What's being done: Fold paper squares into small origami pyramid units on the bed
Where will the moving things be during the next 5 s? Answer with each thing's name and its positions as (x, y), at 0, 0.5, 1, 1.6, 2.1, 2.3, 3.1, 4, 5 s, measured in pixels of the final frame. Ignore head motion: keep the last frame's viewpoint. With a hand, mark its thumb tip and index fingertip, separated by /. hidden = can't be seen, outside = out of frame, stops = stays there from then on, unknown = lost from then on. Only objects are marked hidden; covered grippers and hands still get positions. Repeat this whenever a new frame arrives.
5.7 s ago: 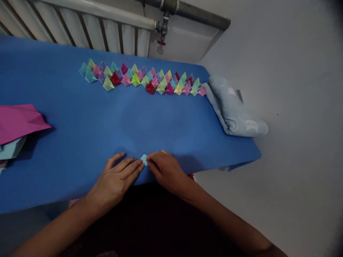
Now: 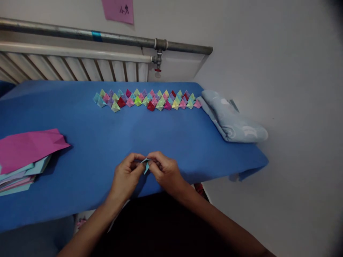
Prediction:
small light blue folded paper: (146, 165) (149, 163) (151, 166) (148, 169) (150, 155) (151, 141) (148, 126) stops
left hand: (146, 163)/(145, 160) (147, 163)/(148, 159) (150, 165)/(150, 160) (150, 164)/(147, 158) (151, 152)/(147, 147) (153, 139)/(148, 135) (147, 125)/(147, 124) (146, 126)/(146, 128) (148, 124)/(145, 125)
right hand: (151, 162)/(145, 160) (153, 164)/(146, 162) (156, 165)/(147, 163) (159, 172)/(148, 170) (151, 156)/(151, 162) (152, 142)/(154, 147) (150, 123)/(150, 129) (148, 126)/(148, 126) (152, 124)/(147, 126)

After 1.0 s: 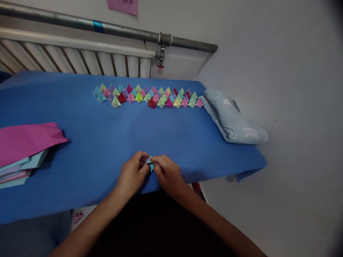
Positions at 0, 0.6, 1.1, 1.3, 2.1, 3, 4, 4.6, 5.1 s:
small light blue folded paper: (151, 164) (148, 167) (150, 153) (152, 139) (149, 123) stops
left hand: (150, 163)/(150, 158) (150, 162)/(147, 156) (152, 151)/(148, 145) (154, 137)/(149, 133) (148, 123)/(148, 121) (147, 124)/(146, 125) (149, 121)/(146, 122) (150, 120)/(144, 124) (149, 123)/(143, 124)
right hand: (156, 163)/(147, 161) (159, 171)/(149, 168) (152, 154)/(152, 160) (153, 140)/(154, 145) (151, 121)/(151, 127) (149, 124)/(148, 123) (153, 121)/(148, 123) (153, 121)/(146, 123) (151, 122)/(151, 127)

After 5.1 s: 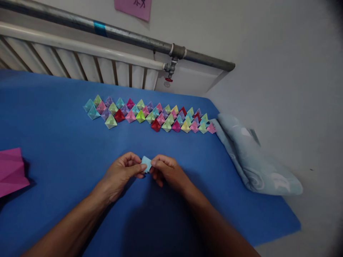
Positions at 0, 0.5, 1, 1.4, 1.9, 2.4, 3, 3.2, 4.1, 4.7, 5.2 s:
small light blue folded paper: (146, 164) (147, 169) (143, 173) (141, 175) (144, 163) (147, 164) (141, 173) (142, 173) (143, 170) (142, 170) (144, 168)
left hand: (149, 165)/(141, 164) (149, 166)/(146, 162) (148, 164)/(144, 169) (149, 164)/(144, 171) (146, 162)/(141, 167) (147, 162)/(144, 166) (150, 169)/(144, 172) (150, 168)/(145, 173) (145, 159)/(143, 168) (145, 157)/(142, 169) (146, 166)/(142, 170)
right hand: (152, 161)/(151, 169) (152, 168)/(152, 172) (148, 169)/(149, 176) (147, 168)/(149, 178) (151, 164)/(148, 172) (148, 171)/(147, 175) (144, 175)/(148, 183) (145, 176)/(148, 182) (145, 173)/(149, 179) (144, 172)/(144, 181) (145, 173)/(144, 183)

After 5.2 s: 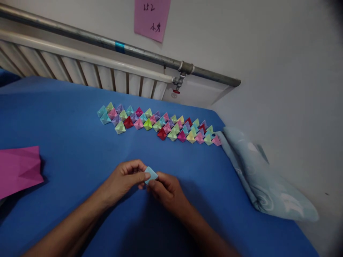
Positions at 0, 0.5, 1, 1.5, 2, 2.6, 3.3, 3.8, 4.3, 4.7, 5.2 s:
small light blue folded paper: (151, 175) (152, 175) (152, 170) (154, 173) (151, 174) (143, 181) (146, 180) (143, 188) (142, 186) stops
left hand: (153, 173)/(148, 177) (152, 174)/(148, 178) (152, 172)/(145, 179) (154, 173)/(148, 178) (152, 176)/(147, 171) (145, 184)/(144, 179) (143, 182)/(142, 183) (142, 188)/(140, 189) (138, 184)/(136, 189) (138, 184)/(135, 191) (136, 182)/(134, 186)
right hand: (151, 181)/(149, 190) (152, 180)/(155, 190) (156, 172)/(153, 183) (157, 172)/(159, 180) (158, 170)/(155, 173) (150, 182)/(145, 181) (149, 182)/(145, 180) (146, 187)/(146, 189) (146, 184)/(144, 184) (145, 184)/(144, 186) (146, 181)/(146, 187)

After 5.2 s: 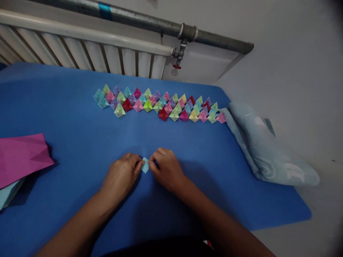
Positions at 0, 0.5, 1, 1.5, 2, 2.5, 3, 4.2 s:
small light blue folded paper: (145, 165) (145, 164) (144, 165) (144, 165) (144, 167) (147, 165) (155, 159) (152, 171)
left hand: (141, 161)/(140, 164) (141, 159)/(135, 163) (141, 162)/(136, 163) (140, 163)/(136, 166) (143, 163)/(145, 161) (145, 165)/(137, 163) (156, 161)/(152, 151) (146, 177)/(151, 173)
right hand: (151, 160)/(151, 164) (150, 160)/(151, 160) (148, 161)/(150, 159) (148, 160)/(147, 161) (152, 161)/(152, 162) (157, 164)/(154, 166) (155, 163)/(159, 167) (155, 176)/(150, 171)

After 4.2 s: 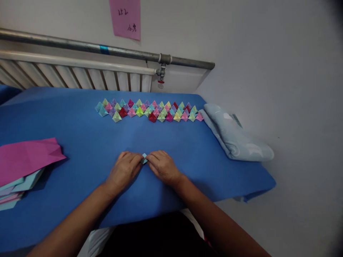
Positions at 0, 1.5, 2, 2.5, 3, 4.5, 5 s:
left hand: (140, 162)/(144, 160) (143, 155)/(140, 158) (143, 155)/(140, 158) (141, 161)/(140, 161) (142, 159)/(141, 161) (146, 157)/(136, 158) (145, 158)/(135, 158)
right hand: (148, 162)/(144, 159) (148, 155)/(149, 158) (151, 154)/(151, 157) (150, 159)/(147, 160) (149, 160)/(149, 162) (149, 156)/(151, 158) (147, 157)/(152, 158)

